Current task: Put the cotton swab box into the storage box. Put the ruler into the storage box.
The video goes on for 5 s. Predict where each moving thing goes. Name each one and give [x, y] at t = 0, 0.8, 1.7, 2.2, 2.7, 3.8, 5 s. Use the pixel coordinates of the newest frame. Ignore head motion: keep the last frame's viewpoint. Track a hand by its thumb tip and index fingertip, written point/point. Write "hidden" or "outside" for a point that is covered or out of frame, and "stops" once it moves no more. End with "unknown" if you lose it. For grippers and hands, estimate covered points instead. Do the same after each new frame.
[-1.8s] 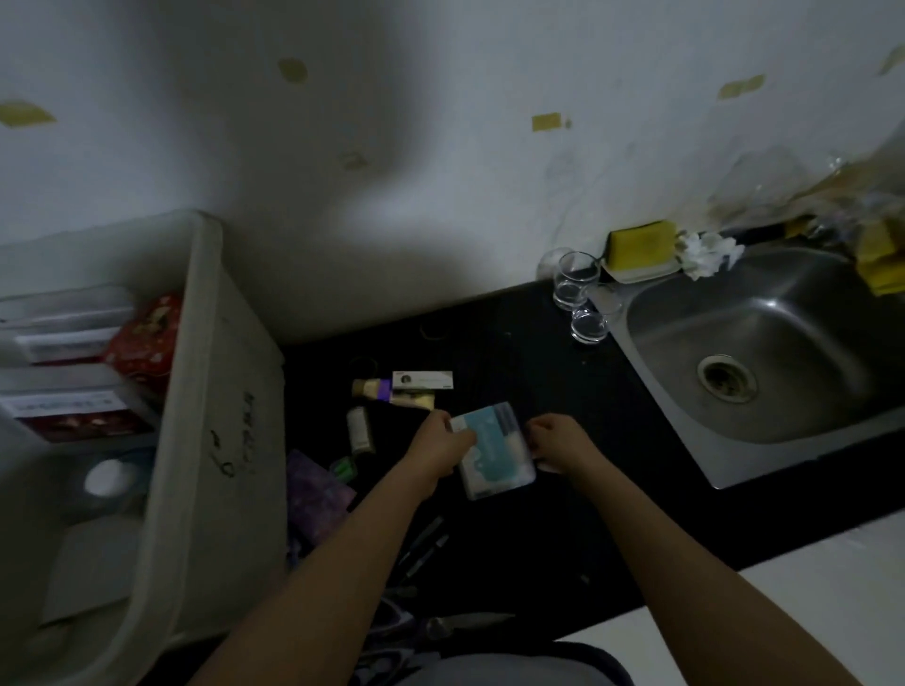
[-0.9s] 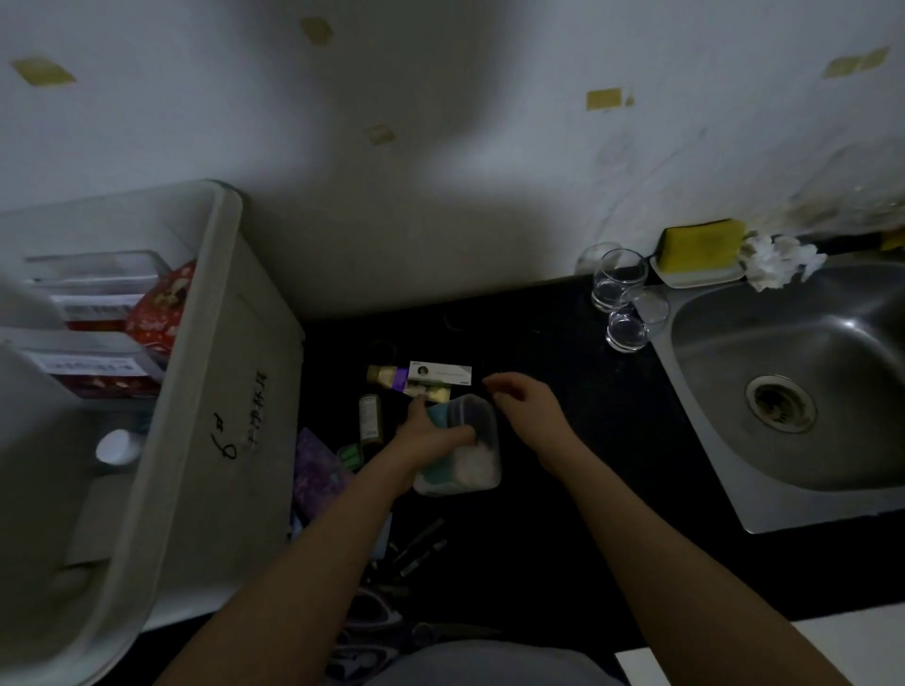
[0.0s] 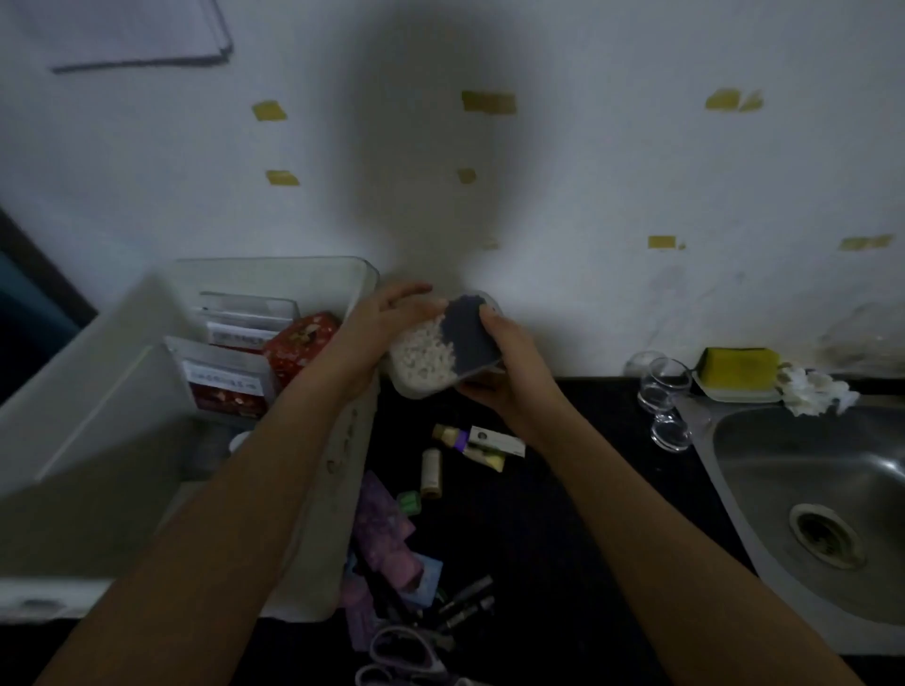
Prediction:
clear cotton swab box: [443, 345] [103, 360] [191, 411] stops
left hand: [436, 303]/[438, 290] [97, 319]/[123, 333] [194, 394]/[204, 402] [199, 405]/[199, 396] [179, 430]/[197, 382] [184, 390]/[181, 361] [467, 451]/[467, 437]
right hand: [477, 311]/[467, 320] [159, 329]/[203, 337] [197, 421]/[217, 420] [215, 428]/[230, 431] [220, 428]/[230, 411] [237, 378]/[233, 364] [533, 465]/[525, 457]

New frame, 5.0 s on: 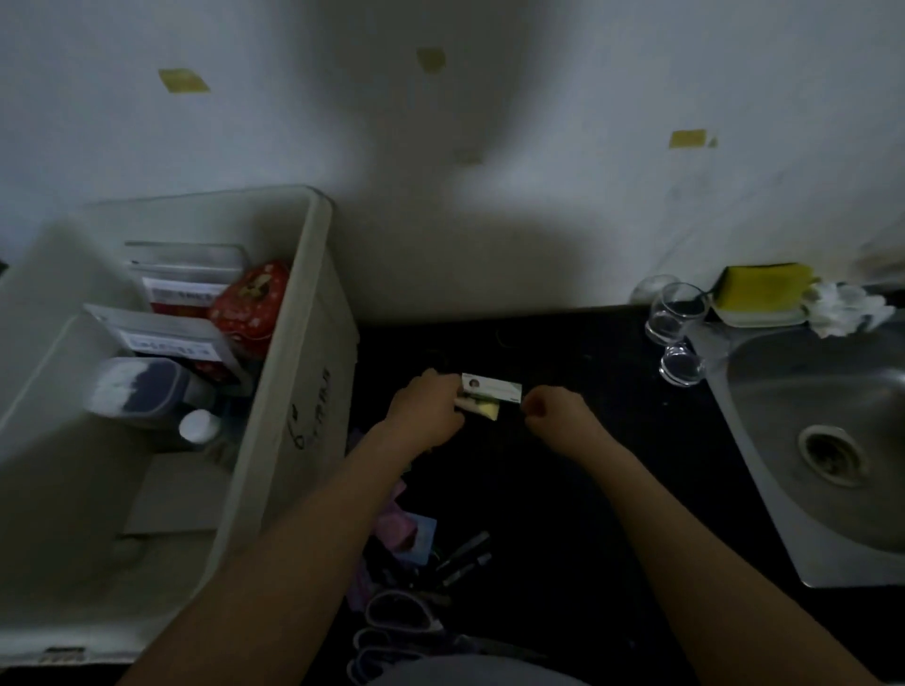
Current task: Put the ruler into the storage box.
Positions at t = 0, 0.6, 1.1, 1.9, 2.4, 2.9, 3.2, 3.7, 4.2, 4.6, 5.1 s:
bunch of purple and blue rulers: [396, 540] [396, 540] [396, 540] [362, 498] [381, 478] [372, 493] [368, 494] [382, 501] [389, 513] [393, 507] [409, 494]
pink-purple ruler: hidden [373, 465] [373, 465] [373, 465] [361, 462] [349, 459] stops
small white scissors: [385, 665] [385, 665] [408, 661] [430, 542] [419, 582] stops
large purple-handled scissors: [427, 624] [427, 624] [430, 619] [461, 481] [507, 481] [497, 507] stops
dark pens: [464, 559] [425, 575] hidden hidden [526, 436] stops
left hand: [458, 410]/[458, 393] [430, 607]/[427, 535] [417, 623]/[426, 530] [461, 496]/[456, 433] [407, 466]/[403, 444] [375, 514]/[369, 479] [397, 549]/[369, 494] [382, 533]/[367, 503] [393, 515]/[393, 526] [394, 511]/[393, 508] [378, 491]/[382, 493]
right hand: [532, 419]/[523, 410] [429, 613]/[430, 529] [438, 624]/[433, 532] [480, 498]/[489, 448] [458, 496]/[453, 457] [407, 479]/[395, 456] [412, 484]/[414, 449] [433, 492]/[448, 464] [419, 513]/[437, 500] [419, 509]/[440, 499] [439, 480]/[443, 479]

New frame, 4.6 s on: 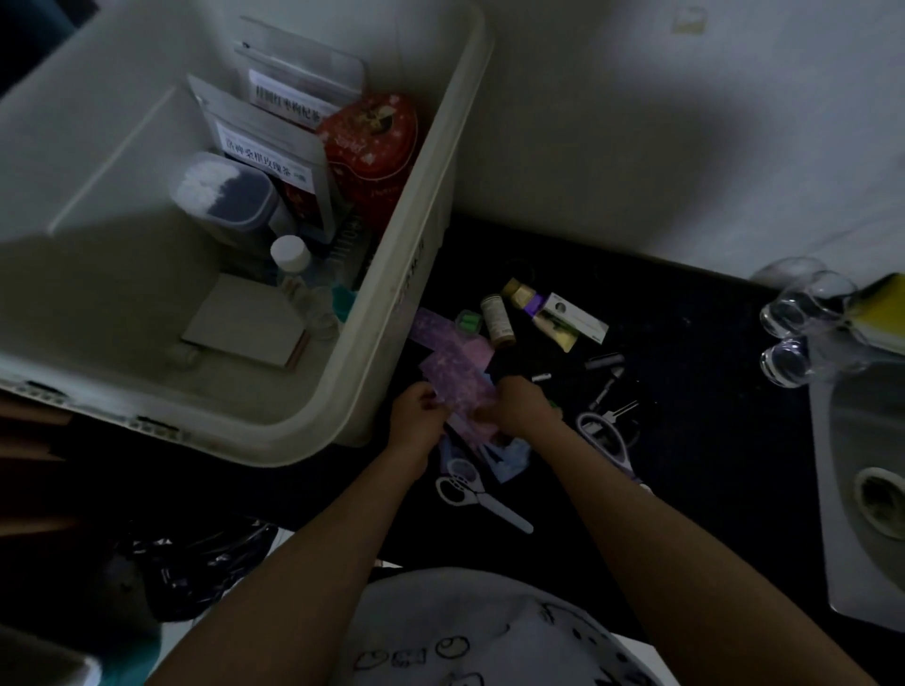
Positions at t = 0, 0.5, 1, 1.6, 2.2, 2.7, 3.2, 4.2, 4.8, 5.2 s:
bunch of purple and blue rulers: [467, 400] [482, 394] [491, 396] [486, 391] [494, 386] [497, 356] [512, 385] [482, 393] [456, 385] [459, 386]
left hand: [448, 405]/[450, 401] [436, 380]/[438, 384] [451, 404]/[435, 409] [471, 398]/[464, 400] [479, 394]/[475, 403] [479, 352]/[485, 342] [476, 402]/[501, 366] [448, 402]/[450, 388] [420, 403]/[430, 396] [414, 409]/[430, 397]
right hand: [472, 411]/[498, 409] [501, 391]/[503, 391] [512, 390]/[510, 393] [491, 389]/[500, 387] [499, 396]/[493, 392] [528, 397]/[526, 400] [531, 403]/[534, 366] [502, 406]/[506, 391] [474, 351]/[473, 351] [484, 347]/[479, 335]

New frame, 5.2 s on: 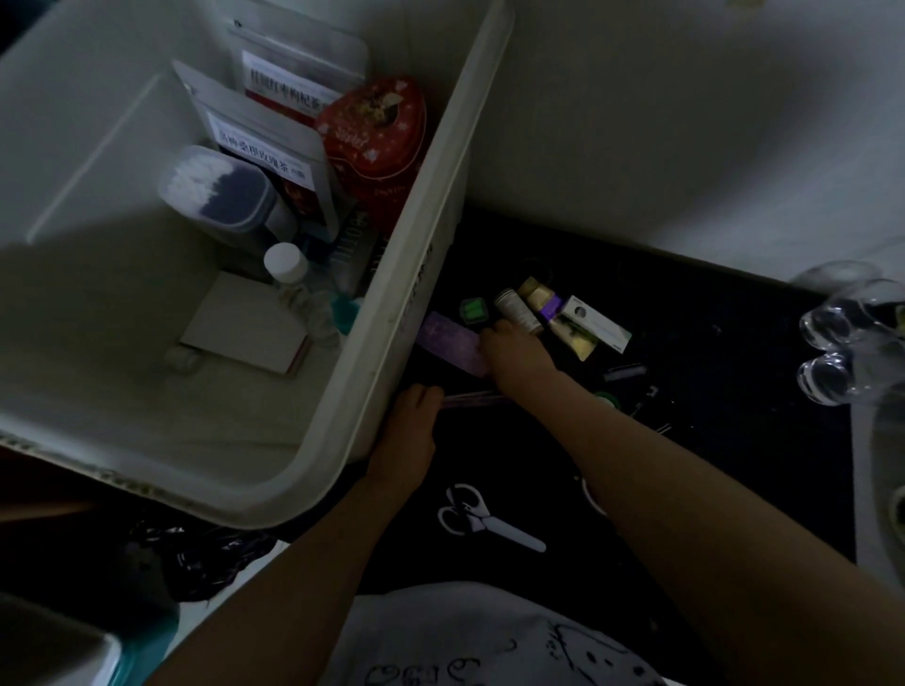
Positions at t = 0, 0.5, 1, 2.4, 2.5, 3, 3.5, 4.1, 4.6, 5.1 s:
bunch of purple and blue rulers: [468, 400] [470, 407] [479, 413] [601, 314] [652, 279] outside [249, 161] [352, 240] [331, 250] [332, 249]
pink-purple ruler: [457, 344] [472, 388] [483, 417] [612, 320] [667, 284] outside [217, 154] [331, 234] [313, 245] [318, 244]
left hand: [420, 420]/[437, 408] [430, 407]/[442, 408] [441, 402]/[448, 386] [554, 308]/[550, 240] [600, 267]/[609, 179] outside [162, 142]/[181, 139] [243, 197]/[253, 198] [264, 210]/[266, 197] [261, 205]/[267, 197]
right hand: [496, 355]/[491, 341] [510, 387]/[496, 385] [497, 438]/[504, 420] [667, 324]/[660, 310] [730, 291]/[728, 277] outside [253, 120]/[269, 137] [367, 222]/[389, 222] [354, 239]/[378, 245] [355, 238]/[379, 246]

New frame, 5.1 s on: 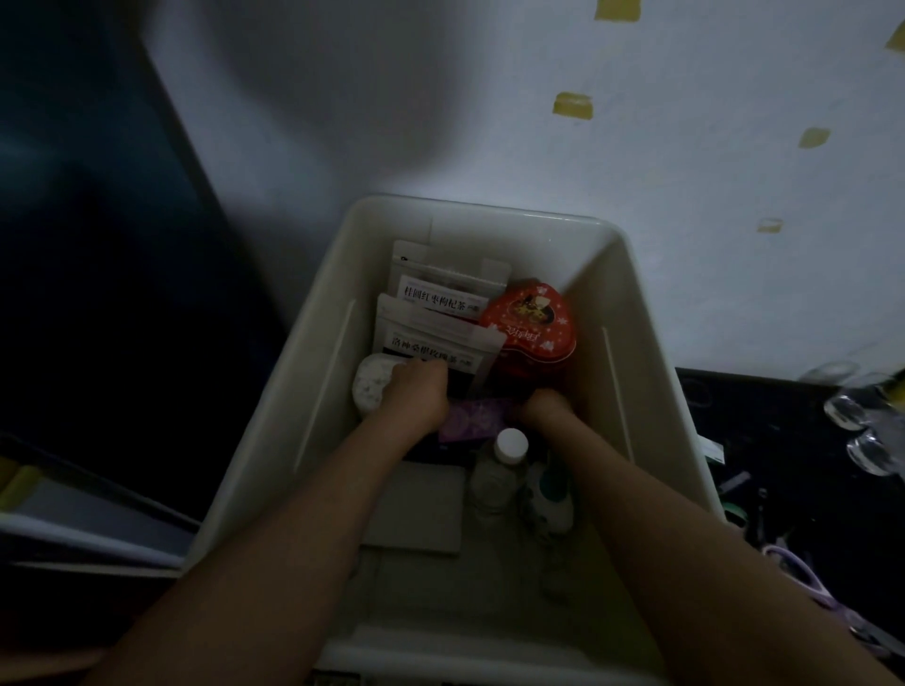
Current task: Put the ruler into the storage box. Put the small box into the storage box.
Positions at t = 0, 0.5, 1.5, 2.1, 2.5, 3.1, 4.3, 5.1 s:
small white box: [710, 450] [710, 450] [710, 450] [710, 450] [710, 450] [700, 438] [770, 371] [592, 290]
gold tube with purple band: [669, 444] [669, 444] [669, 444] [669, 444] [669, 444] [682, 456] [719, 377] [538, 259]
left hand: [439, 395]/[434, 385] [456, 417]/[438, 379] [442, 414]/[439, 361] [718, 358]/[709, 331] [795, 447]/[772, 414] [670, 448]/[662, 426] [732, 366]/[725, 351] [546, 247]/[548, 231]
right hand: [509, 407]/[518, 409] [516, 411]/[525, 413] [524, 403]/[526, 404] [757, 321]/[741, 322] [850, 439]/[830, 435] [722, 460]/[709, 430] [771, 392]/[771, 374] [576, 316]/[577, 283]

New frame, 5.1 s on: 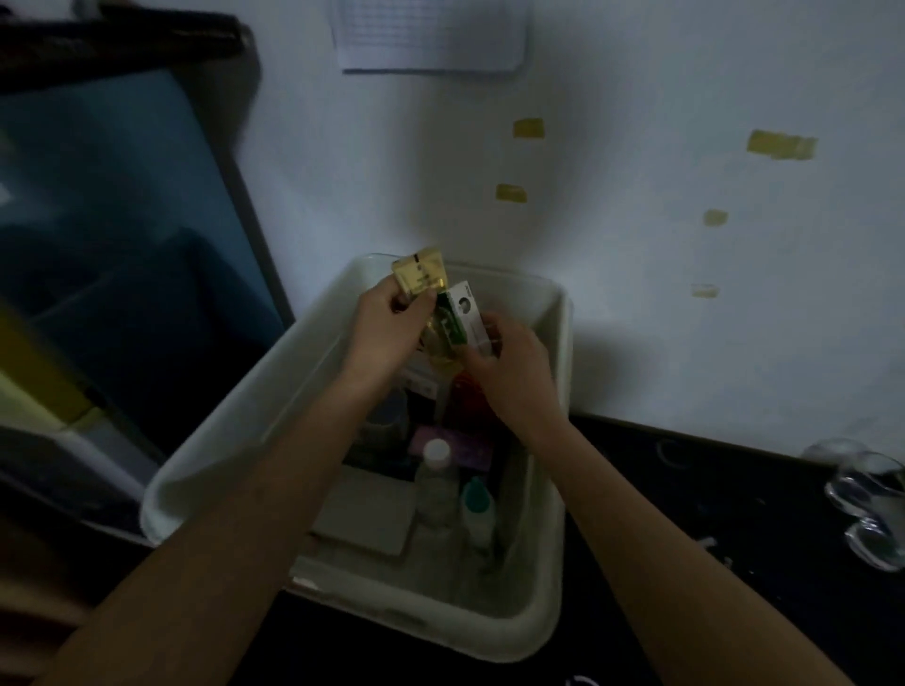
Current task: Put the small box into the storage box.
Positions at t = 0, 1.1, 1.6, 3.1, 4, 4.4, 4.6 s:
small white box: [465, 318] [357, 382] [359, 386] [366, 387] stops
gold tube with purple band: [427, 294] [344, 319] [368, 363] [406, 441] [399, 461] hidden hidden
left hand: [428, 285]/[436, 275] [326, 322]/[327, 313] [357, 346]/[362, 340] [380, 422]/[380, 408] [382, 405]/[389, 392] [574, 370]/[584, 343] [675, 436]/[675, 411]
right hand: [458, 338]/[470, 316] [361, 393]/[369, 365] [377, 358]/[384, 337] [410, 441]/[415, 437] [408, 422]/[424, 416] [622, 348]/[608, 348] [683, 427]/[672, 429]

